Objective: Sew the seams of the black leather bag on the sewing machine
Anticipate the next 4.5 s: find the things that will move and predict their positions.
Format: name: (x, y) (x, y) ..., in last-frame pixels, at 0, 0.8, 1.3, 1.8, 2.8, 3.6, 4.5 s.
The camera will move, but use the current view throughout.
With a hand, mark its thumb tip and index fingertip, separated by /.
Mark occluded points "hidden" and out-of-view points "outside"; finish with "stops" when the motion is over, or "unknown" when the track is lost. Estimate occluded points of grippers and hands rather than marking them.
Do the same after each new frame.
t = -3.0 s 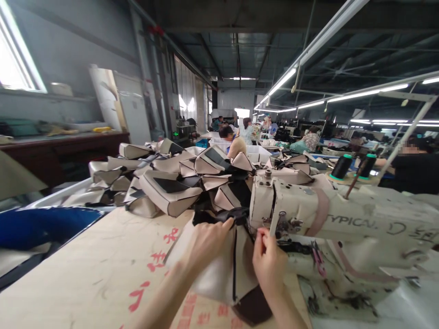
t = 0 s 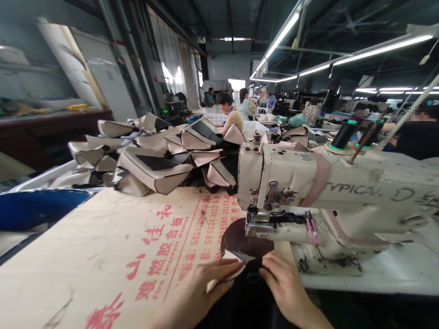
black and beige leather bag: (244, 297) (241, 276) (236, 296) (238, 284) (239, 288) (246, 284) (247, 284)
left hand: (232, 285)/(242, 272) (220, 236)/(223, 222) (218, 268)/(242, 255) (237, 272)/(248, 270) (251, 253)/(241, 263) (234, 265)/(247, 262) (239, 255)/(244, 251)
right hand: (263, 272)/(263, 279) (268, 270)/(261, 272) (261, 260)/(258, 263) (260, 274)/(248, 276) (261, 269)/(252, 267) (261, 262)/(251, 257) (260, 254)/(252, 252)

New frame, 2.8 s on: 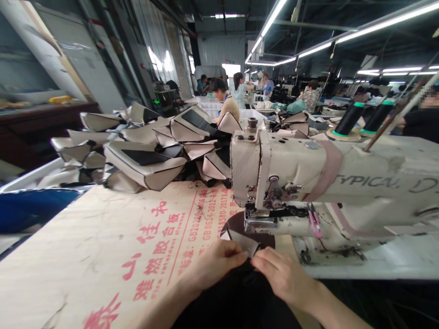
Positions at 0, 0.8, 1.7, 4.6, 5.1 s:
black and beige leather bag: (237, 292) (245, 287) (245, 287) hidden (188, 258)
left hand: (250, 254)/(239, 264) (231, 267)/(245, 262) (237, 256)/(242, 251) unknown
right hand: (261, 270)/(251, 267) (260, 263)/(250, 257) (260, 254)/(250, 251) unknown

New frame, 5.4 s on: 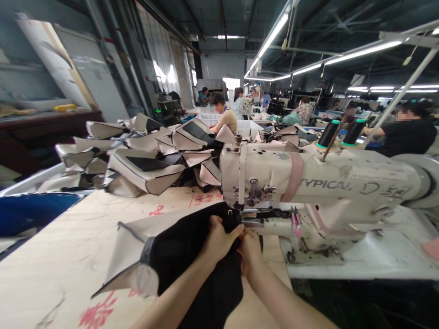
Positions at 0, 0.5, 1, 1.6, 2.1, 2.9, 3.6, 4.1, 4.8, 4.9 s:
black and beige leather bag: (182, 263) (180, 257) (187, 247) (189, 253) (189, 251) (187, 251) (187, 253) (188, 253) (187, 256) (187, 257)
right hand: (237, 229)/(233, 230) (237, 223)/(230, 228) (237, 223)/(231, 226) (236, 224)/(231, 225) (237, 222)/(231, 225) (236, 222)/(231, 227) (236, 221)/(232, 225) (250, 224)/(249, 234) (342, 254)/(346, 238) (351, 248)/(354, 232)

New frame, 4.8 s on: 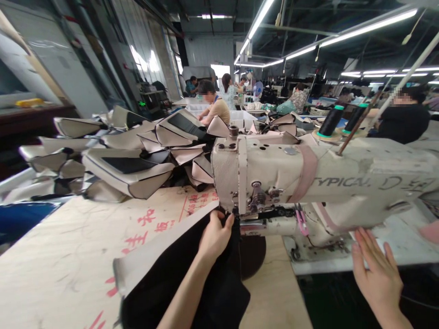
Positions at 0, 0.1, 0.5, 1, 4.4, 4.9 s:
black and beige leather bag: (182, 272) (182, 274) (180, 271) (182, 270) (183, 266) (186, 253)
left hand: (232, 216)/(226, 217) (232, 217)/(226, 220) (232, 217)/(225, 221) (232, 217)/(225, 219) (224, 212)/(222, 216) (224, 202)/(224, 189)
right hand: (354, 252)/(357, 236) (364, 246)/(367, 229) (258, 243)/(254, 238) (240, 224)/(231, 229) unknown

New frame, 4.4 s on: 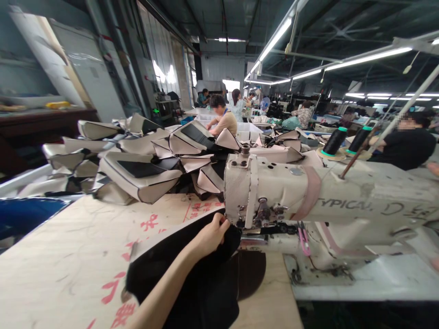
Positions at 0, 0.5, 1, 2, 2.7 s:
black and beige leather bag: (187, 276) (191, 262) (184, 304) hidden (172, 283)
left hand: (229, 223)/(226, 227) (230, 213)/(230, 200) (188, 304)/(188, 288) unknown

